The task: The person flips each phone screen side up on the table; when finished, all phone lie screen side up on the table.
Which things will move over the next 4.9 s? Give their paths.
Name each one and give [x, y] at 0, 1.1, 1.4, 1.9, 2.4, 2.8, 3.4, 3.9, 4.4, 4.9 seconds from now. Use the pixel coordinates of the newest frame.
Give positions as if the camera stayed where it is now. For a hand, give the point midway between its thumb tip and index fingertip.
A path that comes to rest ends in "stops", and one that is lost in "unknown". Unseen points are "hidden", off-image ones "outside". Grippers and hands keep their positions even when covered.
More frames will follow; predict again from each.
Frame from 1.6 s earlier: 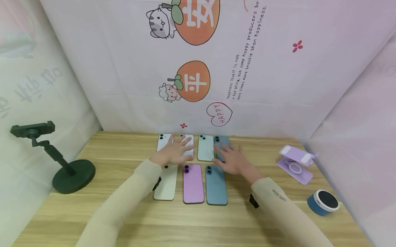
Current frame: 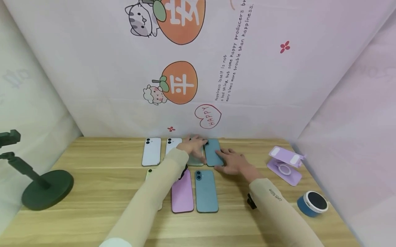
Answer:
left hand: [211, 150] [215, 139] [213, 137] [211, 138] [217, 138] [220, 139] [220, 143] [220, 151] [220, 151] [202, 146]
right hand: [219, 158] [221, 156] [221, 156] [223, 151] [226, 144] [222, 147] [229, 154] [225, 160] [223, 160] [206, 153]

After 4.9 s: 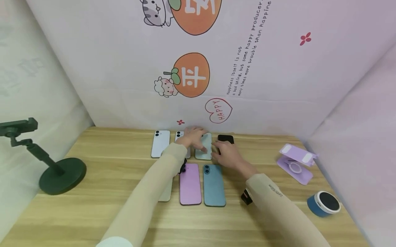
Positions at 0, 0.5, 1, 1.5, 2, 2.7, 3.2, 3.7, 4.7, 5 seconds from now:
left hand: [211, 141] [202, 144] [202, 140] [204, 134] [202, 130] [202, 133] [204, 130] [211, 128] [211, 133] [207, 142]
right hand: [215, 148] [206, 153] [207, 152] [206, 152] [207, 151] [208, 152] [216, 142] [216, 142] [218, 150] [219, 150]

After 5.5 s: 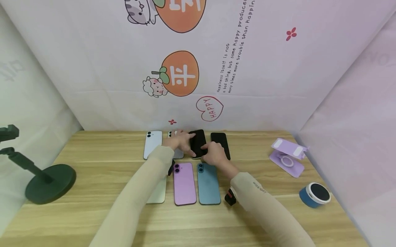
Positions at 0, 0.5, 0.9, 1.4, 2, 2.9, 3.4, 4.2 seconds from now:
left hand: [199, 144] [199, 143] [197, 139] [176, 142] [175, 143] [174, 128] [175, 129] [184, 127]
right hand: [205, 152] [204, 152] [202, 148] [181, 151] [179, 153] [180, 152] [182, 151] [186, 142]

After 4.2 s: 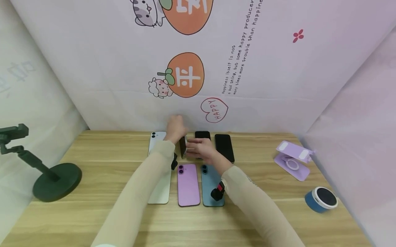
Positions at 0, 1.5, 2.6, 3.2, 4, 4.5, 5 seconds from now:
left hand: [188, 128] [185, 143] [169, 138] [157, 142] [158, 133] [157, 129] [158, 129]
right hand: [191, 142] [191, 152] [172, 150] [163, 153] [162, 153] [163, 150] [163, 149]

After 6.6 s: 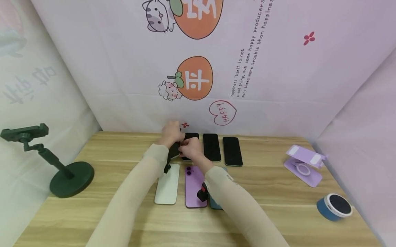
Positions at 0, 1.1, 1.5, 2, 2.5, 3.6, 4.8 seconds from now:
teal blue phone: [215, 202] [215, 202] [215, 202] [215, 202] [215, 202] [215, 202] [220, 186]
left hand: [184, 133] [170, 145] [171, 144] [181, 142] [216, 170] [221, 176] [220, 168]
right hand: [183, 147] [177, 154] [176, 154] [189, 150] [214, 177] [223, 196] [223, 195]

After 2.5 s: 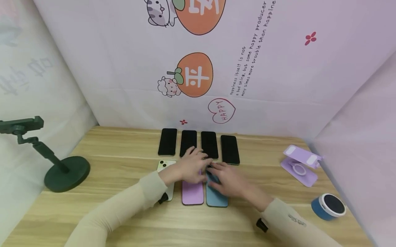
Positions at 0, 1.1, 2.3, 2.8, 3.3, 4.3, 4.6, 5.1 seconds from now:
left hand: [213, 168] [218, 174] [218, 166] [216, 163] [223, 165] [233, 172] [234, 168] [222, 184]
right hand: [211, 175] [220, 194] [221, 193] [225, 183] [229, 181] [232, 189] [234, 190] [229, 192]

